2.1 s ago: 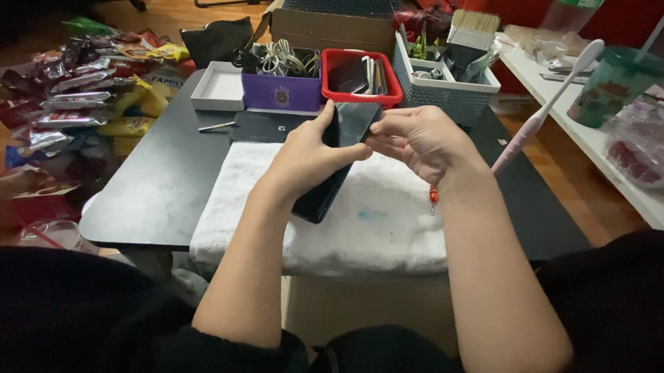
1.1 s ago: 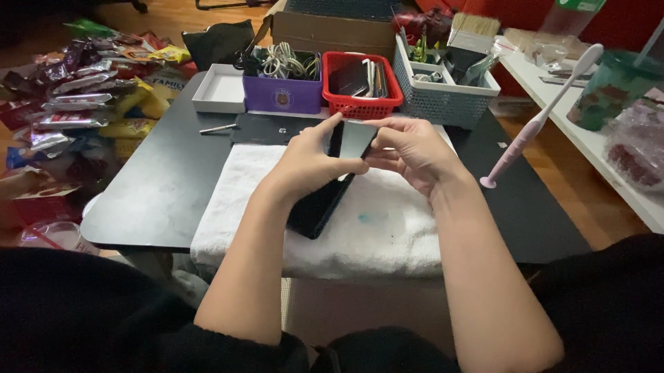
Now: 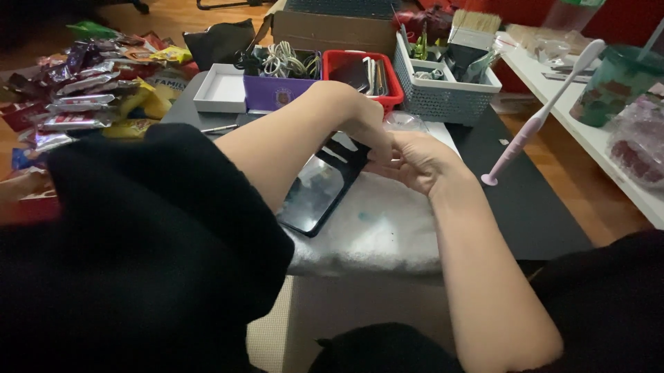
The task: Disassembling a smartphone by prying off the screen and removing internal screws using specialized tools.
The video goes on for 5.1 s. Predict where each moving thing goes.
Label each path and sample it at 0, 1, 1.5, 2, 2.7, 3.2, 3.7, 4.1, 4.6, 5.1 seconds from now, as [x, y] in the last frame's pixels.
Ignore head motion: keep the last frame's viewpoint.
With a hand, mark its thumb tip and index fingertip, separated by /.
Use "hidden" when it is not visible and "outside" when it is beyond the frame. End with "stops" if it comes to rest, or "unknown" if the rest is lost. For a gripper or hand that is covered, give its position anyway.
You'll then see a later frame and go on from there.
black smartphone: [324, 184] [314, 185] [312, 192] [306, 193] [305, 192] [306, 187] [308, 192] [308, 194] [304, 193] [297, 181]
left hand: [378, 156]/[368, 142] [373, 159]/[362, 141] [386, 162]/[371, 137] [381, 158]/[369, 142] [360, 167]/[349, 155] [343, 204]/[338, 154] [343, 202]/[333, 159] [347, 205]/[335, 159] [342, 184]/[339, 154] [332, 189]/[341, 149]
right hand: [370, 145]/[365, 131] [369, 152]/[362, 137] [365, 150]/[364, 145] [361, 150]/[361, 152] [360, 160]/[364, 150] [355, 152]/[359, 142] [355, 156]/[357, 145] [358, 158]/[353, 145] [349, 160]/[345, 145] [341, 152]/[343, 141]

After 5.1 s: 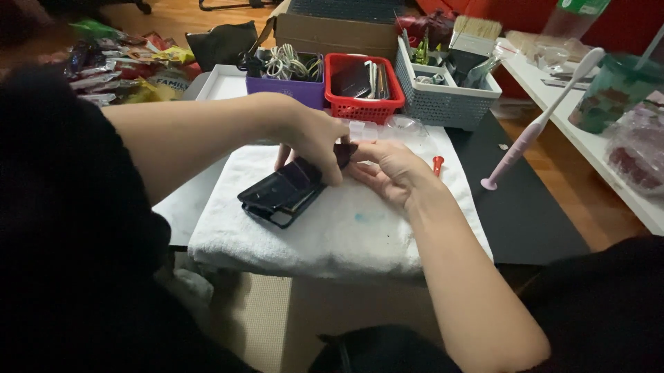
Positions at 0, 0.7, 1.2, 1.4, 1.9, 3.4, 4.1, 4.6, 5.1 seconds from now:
black smartphone: [299, 181] [297, 187] [296, 187] [296, 191] [294, 188] [254, 193] [251, 204] [251, 207] [282, 212]
left hand: [334, 189]/[343, 150] [332, 204]/[342, 145] [318, 210]/[331, 143] [318, 204]/[339, 144] [309, 206]/[345, 157] [277, 206]/[291, 170] [272, 228]/[293, 178] [269, 231]/[290, 179] [273, 234]/[294, 169]
right hand: [342, 153]/[345, 142] [341, 160]/[339, 145] [342, 169]/[342, 148] [341, 166]/[341, 147] [339, 161]/[337, 149] [324, 136]/[302, 126] [294, 147]/[292, 132] [307, 143]/[305, 140] [153, 159]/[173, 149]

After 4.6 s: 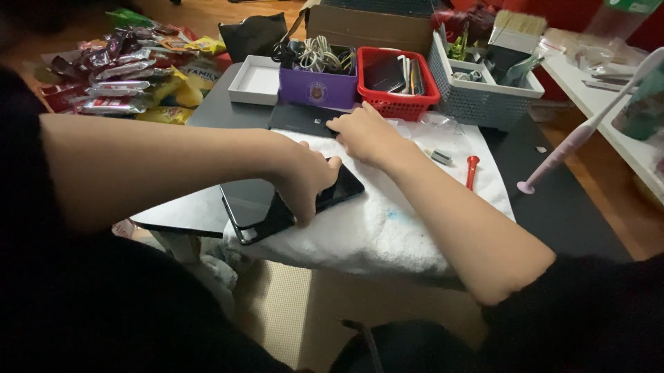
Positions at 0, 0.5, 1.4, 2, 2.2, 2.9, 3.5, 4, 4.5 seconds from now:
black smartphone: [285, 199] [313, 205] [299, 201] [298, 201] [298, 198] [300, 200] [345, 178] [342, 178] [322, 193]
small silver metal tool: hidden hidden [294, 60] [296, 64] [280, 64] [264, 90] stops
left hand: [303, 223]/[324, 173] [305, 227]/[326, 164] [312, 229]/[339, 158] [313, 225]/[338, 163] [315, 221]/[337, 167] [320, 219]/[333, 176] [364, 169]/[345, 130] [380, 182]/[362, 131] [349, 199]/[350, 150]
right hand: [338, 139]/[336, 135] [194, 147]/[211, 138] [305, 67]/[305, 68] [306, 60]/[305, 61] [288, 67]/[293, 63] [362, 15]/[362, 16] [360, 135]/[368, 111] [377, 125]/[370, 117] [379, 156]/[376, 147]

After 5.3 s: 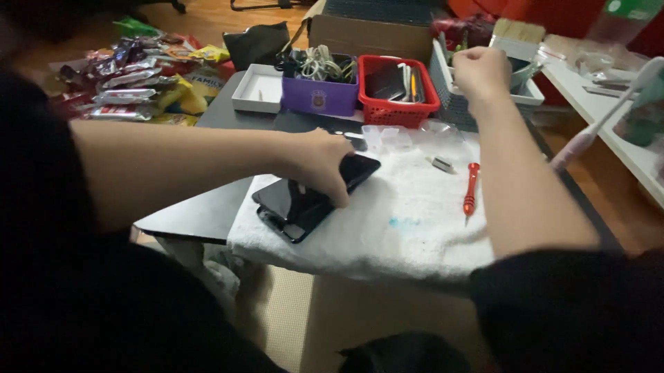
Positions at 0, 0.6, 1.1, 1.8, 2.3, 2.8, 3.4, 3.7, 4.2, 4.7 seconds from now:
black smartphone: [313, 195] [316, 201] [317, 193] [312, 183] [313, 184] [321, 200] [322, 191] [320, 190] [323, 203] [328, 201]
yellow screwdriver: hidden hidden [488, 33] [430, 105] [425, 107] [429, 174] [448, 134] [439, 132] [427, 151] [434, 147]
left hand: [348, 208]/[349, 165] [346, 220]/[351, 180] [346, 203]/[352, 165] [337, 194]/[356, 156] [336, 193]/[355, 159] [351, 206]/[347, 179] [353, 197]/[355, 162] [352, 196]/[354, 164] [360, 208]/[356, 170] [365, 208]/[351, 172]
right hand: [458, 64]/[449, 61] [461, 47]/[460, 36] [534, 2]/outside [390, 124]/[393, 120] [388, 127]/[394, 124] [385, 180]/[394, 180] [427, 118]/[431, 129] [434, 111]/[431, 119] [406, 142]/[417, 142] [419, 140]/[429, 137]

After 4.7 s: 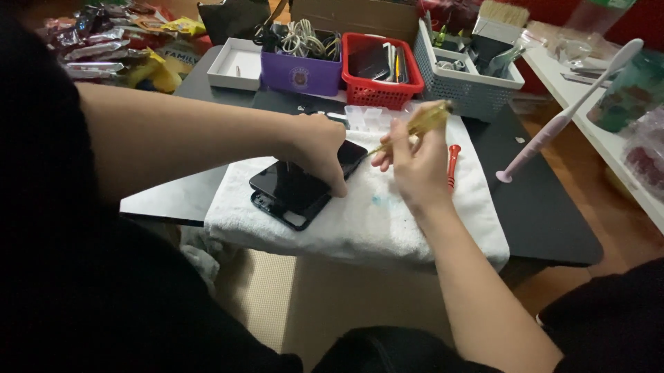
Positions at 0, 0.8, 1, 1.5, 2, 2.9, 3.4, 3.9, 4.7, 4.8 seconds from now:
black smartphone: [305, 183] [306, 186] [301, 180] [298, 172] [298, 173] [306, 174] [301, 160] [305, 157] [381, 73] [374, 103]
yellow screwdriver: [413, 128] [405, 138] [402, 138] [400, 142] [402, 145] [411, 132] [404, 135] [419, 136] [471, 105] [466, 115]
left hand: [343, 190]/[329, 154] [345, 193]/[330, 157] [339, 194]/[333, 150] [329, 189]/[331, 158] [331, 188]/[336, 148] [341, 190]/[337, 142] [329, 170]/[336, 148] [338, 171]/[346, 150] [385, 42]/[369, 55] [371, 77]/[411, 80]
right hand: [398, 121]/[409, 118] [443, 85]/[435, 121] [436, 92]/[434, 123] [427, 96]/[429, 125] [438, 102]/[434, 128] [442, 77]/[428, 117] [436, 86]/[435, 119] [461, 86]/[454, 118] [446, 44]/[446, 37] [428, 64]/[429, 51]

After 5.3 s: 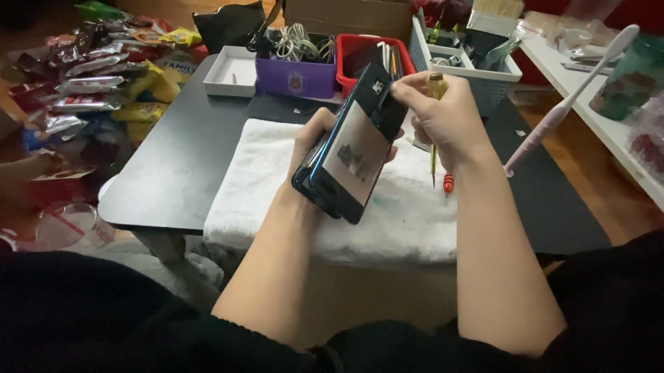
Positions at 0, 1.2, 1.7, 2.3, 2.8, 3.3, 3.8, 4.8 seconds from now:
black smartphone: [351, 143] [397, 89] [390, 110] [385, 115] [368, 138] [372, 143] [348, 161] [333, 177]
yellow screwdriver: [435, 119] [533, 79] [502, 70] [487, 91] [450, 136] [432, 151] [441, 148] [409, 167]
left hand: [347, 124]/[391, 121] [399, 129]/[406, 56] [389, 148]/[417, 80] [381, 151]/[401, 72] [374, 167]/[383, 91] [385, 156]/[389, 86] [374, 168]/[365, 112] [364, 191]/[356, 145]
right hand: [396, 87]/[401, 93] [462, 51]/[484, 99] [450, 89]/[450, 89] [437, 104]/[428, 92] [418, 115]/[421, 105] [407, 100]/[420, 111] [400, 127]/[390, 99] [379, 147]/[391, 138]

